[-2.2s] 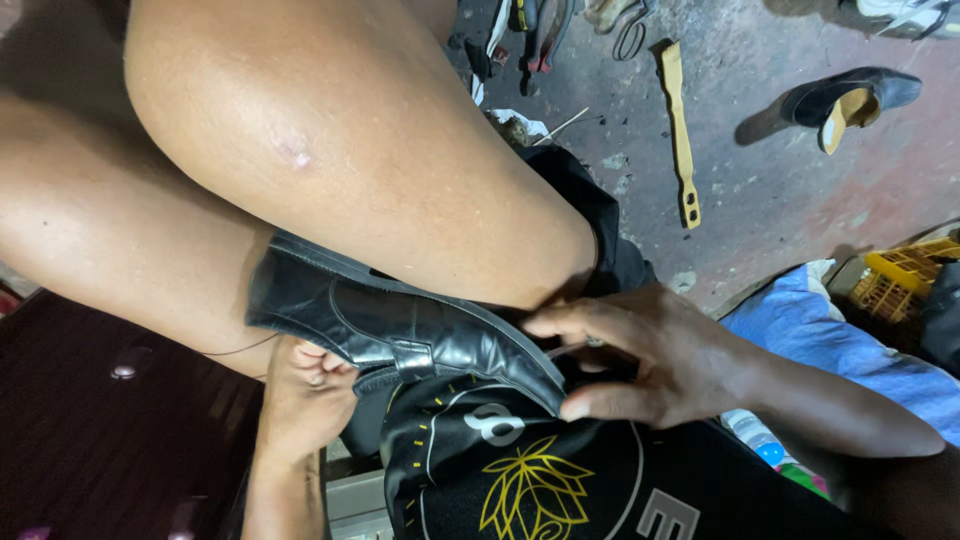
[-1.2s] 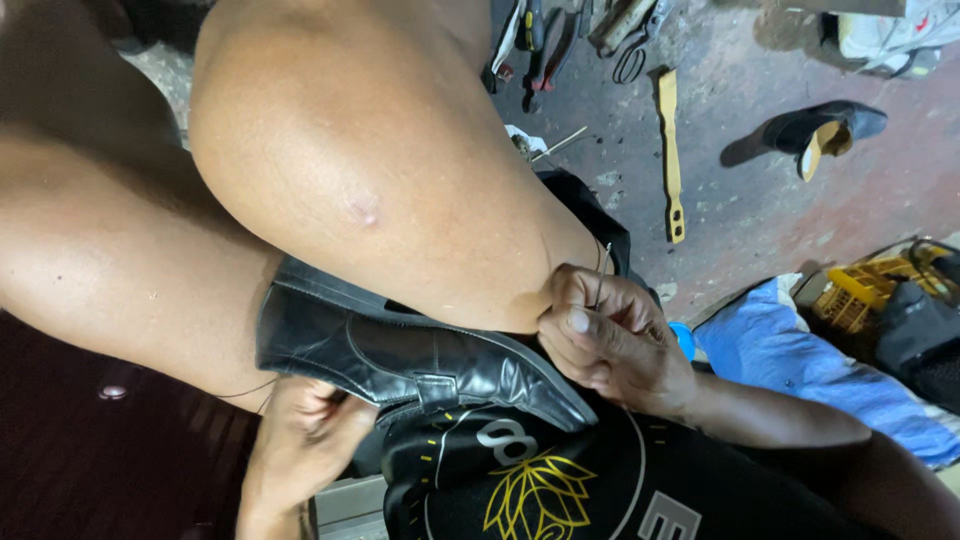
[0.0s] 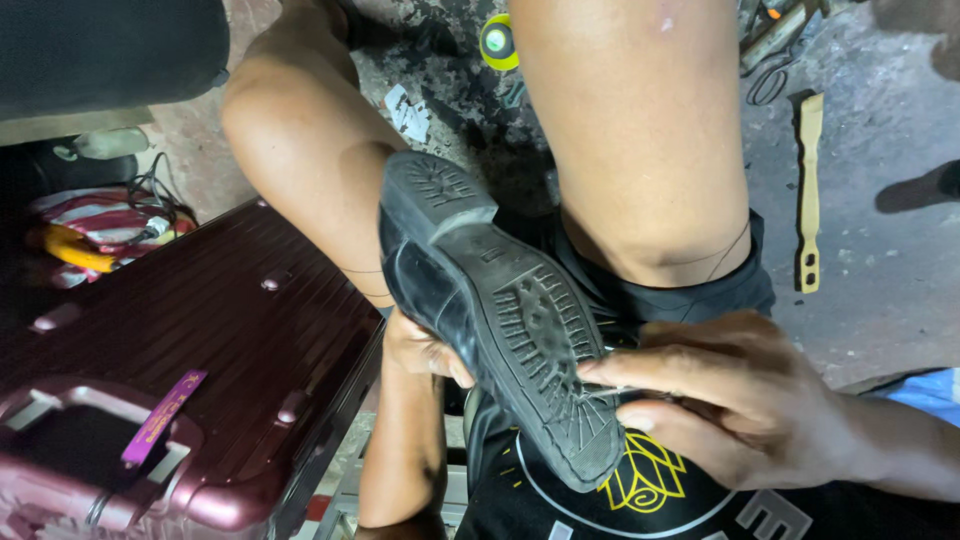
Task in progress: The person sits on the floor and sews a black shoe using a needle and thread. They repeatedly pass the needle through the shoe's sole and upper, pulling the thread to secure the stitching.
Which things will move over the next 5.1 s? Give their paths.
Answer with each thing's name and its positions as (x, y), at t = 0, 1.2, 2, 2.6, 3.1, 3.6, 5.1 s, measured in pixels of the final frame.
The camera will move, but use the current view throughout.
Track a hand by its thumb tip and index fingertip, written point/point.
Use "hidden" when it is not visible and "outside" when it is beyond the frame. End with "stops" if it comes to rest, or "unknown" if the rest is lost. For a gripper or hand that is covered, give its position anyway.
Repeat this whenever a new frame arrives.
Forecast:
black leather shoe: (492, 307) (495, 293) (465, 268) (473, 274) (478, 274) (488, 283) (497, 296)
wooden-handled stitching awl: (638, 391) (569, 405) (615, 371) (612, 364) (621, 346) (625, 355) (607, 370)
left hand: (456, 383)/(477, 320) (459, 361)/(468, 258) (488, 361)/(484, 314) (496, 358)/(497, 320) (527, 353)/(521, 317) (528, 360)/(525, 329) (517, 380)/(519, 342)
right hand: (641, 408)/(606, 366) (598, 403)/(574, 395) (672, 381)/(623, 350) (669, 378)/(622, 350) (701, 371)/(627, 331) (678, 373)/(633, 340) (672, 400)/(616, 358)

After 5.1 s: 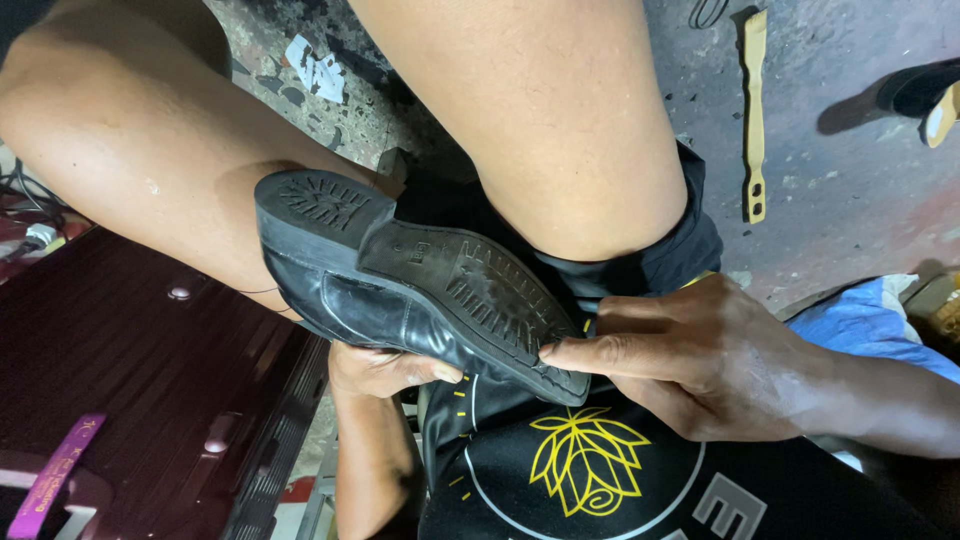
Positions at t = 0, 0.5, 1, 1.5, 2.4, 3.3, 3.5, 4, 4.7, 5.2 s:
black leather shoe: (417, 288) (437, 273) (434, 263) (430, 252) (483, 229) (471, 242) (472, 237) (465, 241) (465, 246) (467, 257)
wooden-handled stitching awl: (546, 360) (559, 327) (561, 315) (584, 295) (631, 254) (640, 254) (635, 261) (606, 262) stops
black thread: (275, 276) (275, 276) (275, 276) (275, 276) (275, 276) (284, 274) (283, 265) (299, 273) stops
left hand: (451, 381)/(449, 337) (485, 354)/(474, 309) (527, 341)/(503, 292) (530, 327)/(509, 289) (221, 311)/(205, 308) (415, 258)/(434, 252) (445, 265)/(478, 235) (466, 271)/(476, 242) (466, 285)/(479, 244) (457, 287)/(467, 255)
right hand: (619, 383)/(553, 348) (638, 347)/(576, 309) (625, 329)/(580, 298) (612, 316)/(595, 300) (664, 255)/(615, 244) (665, 262)/(631, 241) (667, 266)/(639, 245) (683, 274)/(616, 242) (655, 287)/(612, 267) (627, 273)/(644, 262)

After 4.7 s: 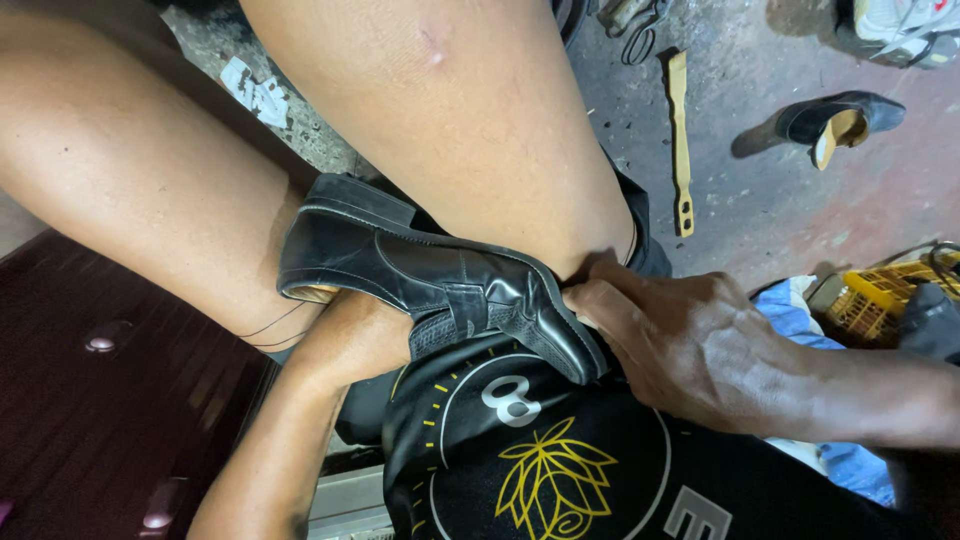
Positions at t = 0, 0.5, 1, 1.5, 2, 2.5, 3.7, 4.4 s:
black leather shoe: (442, 285) (440, 293) (436, 293) (428, 300) (437, 277) (440, 270) (422, 273) (450, 284)
wooden-handled stitching awl: (581, 299) (585, 301) (599, 282) (688, 258) (693, 281) (757, 283) (747, 263) (759, 167)
black thread: (273, 326) (275, 320) (276, 321) (661, 147) (652, 239) (683, 287) (679, 277) (685, 206)
left hand: (441, 319)/(451, 279) (432, 322)/(439, 290) (432, 323)/(432, 291) (349, 333)/(354, 315) (628, 292)/(622, 273) (572, 328)/(631, 254) (584, 372)/(660, 301) (617, 390)/(638, 202)
right hand: (622, 319)/(585, 304) (599, 308)/(612, 297) (595, 317)/(664, 287) (637, 277)/(714, 260) (637, 302)/(707, 277) (741, 345)/(737, 340) (706, 306)/(695, 308) (751, 158)/(732, 149)

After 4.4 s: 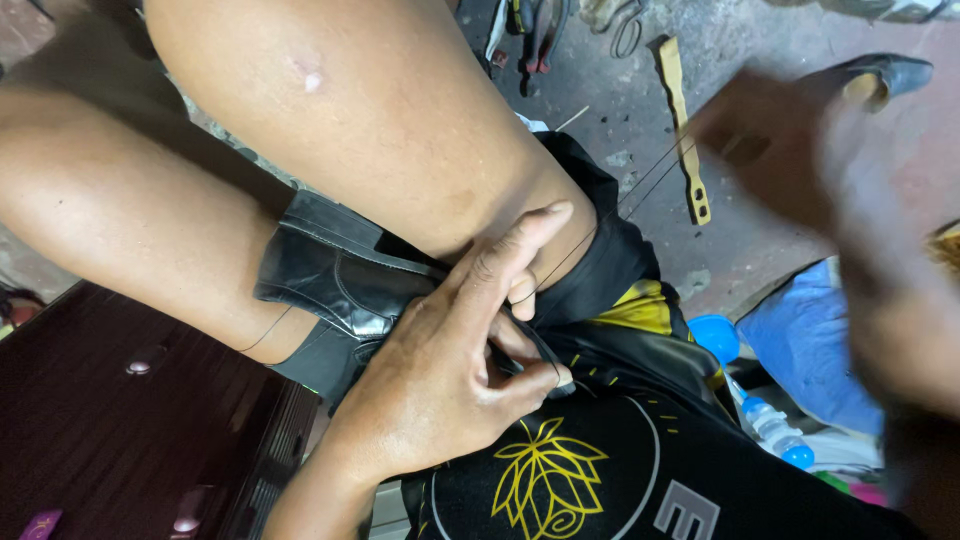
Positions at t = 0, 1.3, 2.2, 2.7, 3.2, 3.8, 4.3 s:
black leather shoe: (387, 293) (425, 295) (408, 311) (397, 308) (405, 320) stops
wooden-handled stitching awl: (727, 145) (595, 311) (584, 325) (576, 333) (582, 340) (587, 338) (590, 286)
black thread: (630, 195) (594, 234) (252, 361) (241, 386) (610, 241) (602, 242) (598, 224)
left hand: (566, 383)/(558, 198) (292, 328)/(300, 313) (274, 395)/(292, 423) (179, 365)/(155, 430) (395, 362)/(387, 365) (379, 357)/(388, 341) (383, 351)/(390, 348)
right hand: (719, 138)/(697, 131) (570, 377)/(526, 286) (556, 389)/(526, 317) (542, 395)/(520, 324) (555, 409)/(521, 340) (571, 411)/(528, 310) (566, 387)/(535, 247)

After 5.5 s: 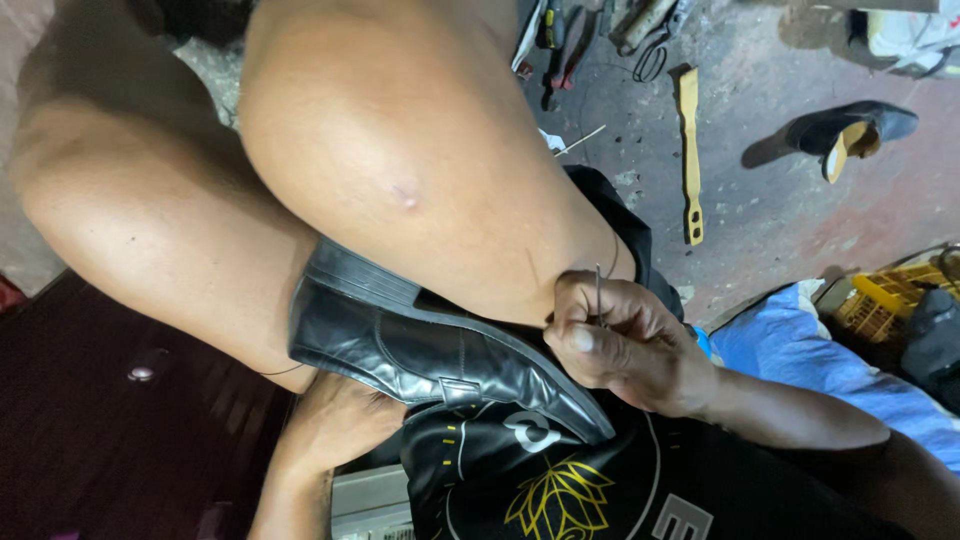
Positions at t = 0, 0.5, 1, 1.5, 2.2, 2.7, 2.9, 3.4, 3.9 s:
black leather shoe: (442, 353) (448, 354) (423, 359) (419, 377) (419, 363) (415, 358) (415, 356) (414, 352) (423, 372)
wooden-handled stitching awl: (598, 307) (606, 333) (654, 301) (608, 372) (552, 458) (530, 487) (524, 492) (526, 487) (560, 467)
black thread: (533, 266) (612, 259) (618, 251) (624, 243) stops
left hand: (410, 381)/(417, 358) (450, 446)/(437, 376) (422, 438)/(413, 365) (408, 455)/(391, 377) (416, 441)/(398, 358) (410, 438)/(393, 354) (407, 435)/(383, 341) (404, 424)/(376, 327) (368, 417)/(373, 306)
right hand: (586, 335)/(592, 348) (589, 352)/(592, 368) (641, 328)/(603, 301) (584, 477)/(534, 479) (586, 461)/(543, 445) (570, 476)/(549, 477) (564, 470)/(541, 480) (558, 469)/(539, 473) (520, 477)/(484, 452)

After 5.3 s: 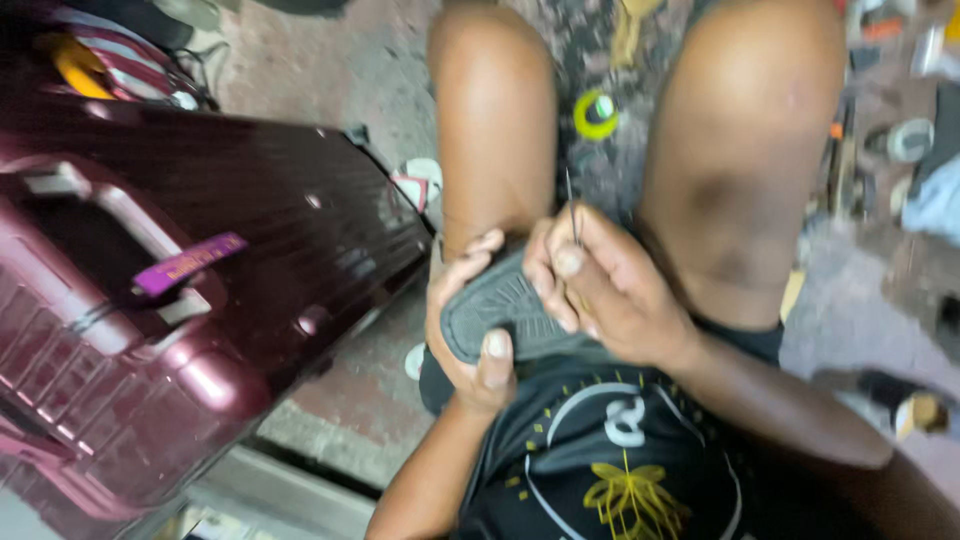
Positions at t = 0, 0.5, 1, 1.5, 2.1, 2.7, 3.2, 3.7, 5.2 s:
black leather shoe: (507, 307) (495, 266) (493, 302) (486, 298) (493, 283) (498, 281) (498, 270) (505, 255) (492, 213)
wooden-handled stitching awl: (574, 233) (557, 231) (580, 240) (578, 243) (542, 253) (509, 263) (552, 242) (593, 222) (559, 220)
left hand: (499, 335)/(476, 257) (470, 277)/(476, 228) (453, 319)/(473, 267) (440, 311)/(469, 265) (449, 303)/(482, 261) (451, 288)/(492, 251) (448, 261)/(497, 243) (456, 236)/(485, 206) (493, 212)/(471, 167)
right hand: (561, 251)/(558, 273) (531, 243)/(541, 255) (568, 256)/(564, 275) (566, 259)/(560, 278) (588, 282)/(549, 246) (568, 282)/(525, 259) (569, 254)/(517, 234) (557, 247)/(557, 214) (525, 236)/(530, 206)

